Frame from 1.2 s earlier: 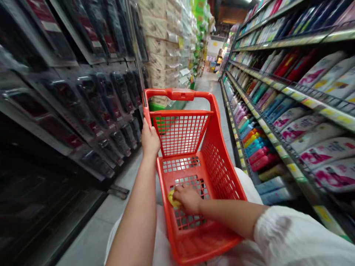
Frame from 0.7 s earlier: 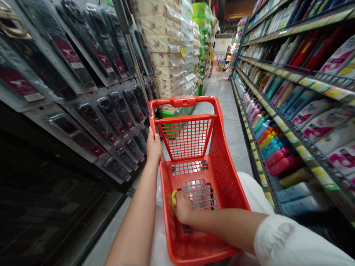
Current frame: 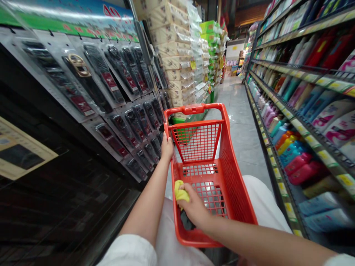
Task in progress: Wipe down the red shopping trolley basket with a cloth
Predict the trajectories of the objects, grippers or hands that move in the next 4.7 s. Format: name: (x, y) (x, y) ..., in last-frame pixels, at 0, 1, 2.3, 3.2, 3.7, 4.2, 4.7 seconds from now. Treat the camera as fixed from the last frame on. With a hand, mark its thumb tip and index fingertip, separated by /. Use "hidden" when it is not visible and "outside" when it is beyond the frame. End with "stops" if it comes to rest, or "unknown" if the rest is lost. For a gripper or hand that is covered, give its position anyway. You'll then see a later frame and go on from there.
red shopping trolley: (203, 174) (203, 171) (202, 172) (201, 173) (199, 174) (197, 175) (196, 171)
yellow and grey cloth: (182, 199) (209, 234) (211, 228) (229, 229) (238, 226) (233, 227) (210, 131)
right hand: (179, 201)/(178, 190) (211, 239)/(207, 241) (205, 235)/(198, 224) (229, 234)/(221, 229) (237, 235)/(223, 233) (237, 233)/(230, 235) (212, 142)/(214, 142)

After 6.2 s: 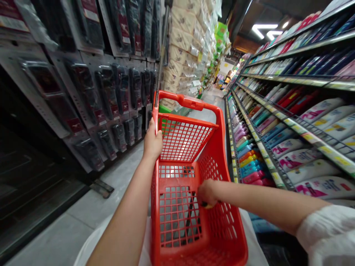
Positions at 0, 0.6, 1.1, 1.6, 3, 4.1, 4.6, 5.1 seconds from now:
red shopping trolley: (187, 177) (187, 177) (187, 179) (185, 178) (183, 172) (188, 177) (190, 173) (178, 159)
yellow and grey cloth: (206, 205) (209, 211) (211, 228) hidden (165, 180) (230, 196) (214, 262) (210, 217)
left hand: (160, 132)/(158, 114) (159, 132)/(156, 114) (158, 132)/(154, 114) (157, 132)/(153, 114) (156, 129)/(147, 114) (160, 152)/(154, 131) (160, 152)/(156, 136) (153, 144)/(149, 125)
right hand: (211, 204)/(206, 203) (218, 210)/(212, 215) (218, 241)/(214, 246) unknown

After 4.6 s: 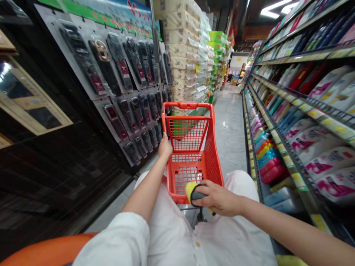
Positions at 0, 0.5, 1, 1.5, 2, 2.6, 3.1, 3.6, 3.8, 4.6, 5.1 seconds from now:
red shopping trolley: (190, 155) (182, 148) (181, 147) (178, 149) (187, 137) (186, 135) (180, 137) (175, 137) (174, 137) (179, 137) (184, 133)
yellow and grey cloth: (195, 193) (198, 176) (205, 132) (199, 140) (210, 128) (204, 128) (214, 118) (219, 106) (213, 104) (219, 126) (214, 131)
left hand: (167, 142)/(164, 132) (163, 138)/(160, 127) (161, 134)/(159, 125) (162, 130)/(162, 123) (205, 151)/(205, 149) (184, 150)/(187, 147) (180, 147)/(177, 153) (187, 143)/(183, 150) (186, 143)/(183, 150) (194, 140)/(192, 146) (199, 136)/(197, 144)
right hand: (203, 205)/(189, 205) (202, 188)/(194, 187) (209, 139)/(201, 139) (200, 143)/(199, 145) (210, 133)/(207, 133) (207, 133)/(203, 132) (215, 123)/(212, 125) (217, 110)/(214, 109) (213, 109)/(210, 107) (214, 132)/(218, 124) (211, 136)/(215, 127)

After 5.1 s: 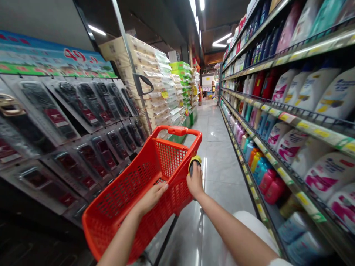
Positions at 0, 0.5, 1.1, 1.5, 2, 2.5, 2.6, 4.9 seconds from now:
yellow and grey cloth: (194, 164) (191, 161) (185, 156) (178, 169) (183, 168) (175, 176) (170, 183) (177, 204)
right hand: (191, 172)/(194, 159) (188, 166)/(190, 157) (184, 171)/(177, 164) (180, 183)/(173, 176) (180, 182)/(177, 175) (176, 187)/(173, 181) (170, 197)/(167, 192) (173, 199)/(175, 191)

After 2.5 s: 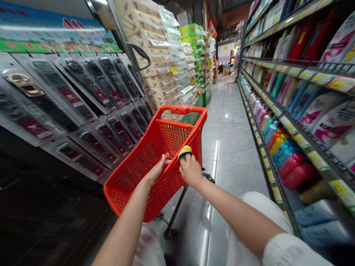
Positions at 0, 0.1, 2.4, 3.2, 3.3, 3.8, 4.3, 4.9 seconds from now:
yellow and grey cloth: (185, 154) (179, 161) (187, 179) (191, 155) (195, 158) (190, 157) (192, 145) (177, 169)
left hand: (166, 155)/(180, 163) (167, 155)/(180, 163) (177, 152)/(183, 156) (173, 150)/(184, 157) (172, 150)/(184, 158) (170, 151)/(182, 157) unknown
right hand: (185, 165)/(182, 159) (180, 174)/(176, 168) (183, 175)/(185, 168) (190, 163)/(187, 156) (192, 162)/(190, 155) (187, 166)/(185, 158) (188, 150)/(188, 139) (177, 174)/(175, 166)

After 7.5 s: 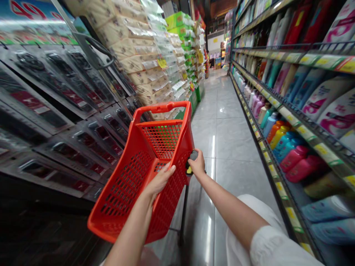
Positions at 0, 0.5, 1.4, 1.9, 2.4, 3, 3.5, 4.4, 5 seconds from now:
red shopping trolley: (149, 170) (154, 169) (152, 168) (153, 167) (155, 163) (156, 158) (155, 159) (147, 171) (147, 172)
yellow and grey cloth: (192, 161) (194, 178) (184, 169) (190, 163) (186, 178) (183, 169) (180, 178) (179, 151) (177, 150)
left hand: (178, 166)/(182, 159) (184, 166)/(185, 159) (178, 160)/(182, 158) (177, 158)/(181, 156) (177, 155)/(183, 155) (177, 148)/(183, 150) (174, 148)/(184, 152) (169, 159)/(181, 158) (165, 160)/(181, 158)
right hand: (190, 161)/(194, 151) (192, 167)/(194, 165) (181, 181)/(183, 166) (188, 164)/(191, 154) (185, 175)/(184, 164) (182, 171)/(183, 158) (178, 182)/(181, 164) (177, 151)/(175, 145) (175, 158)/(172, 152)

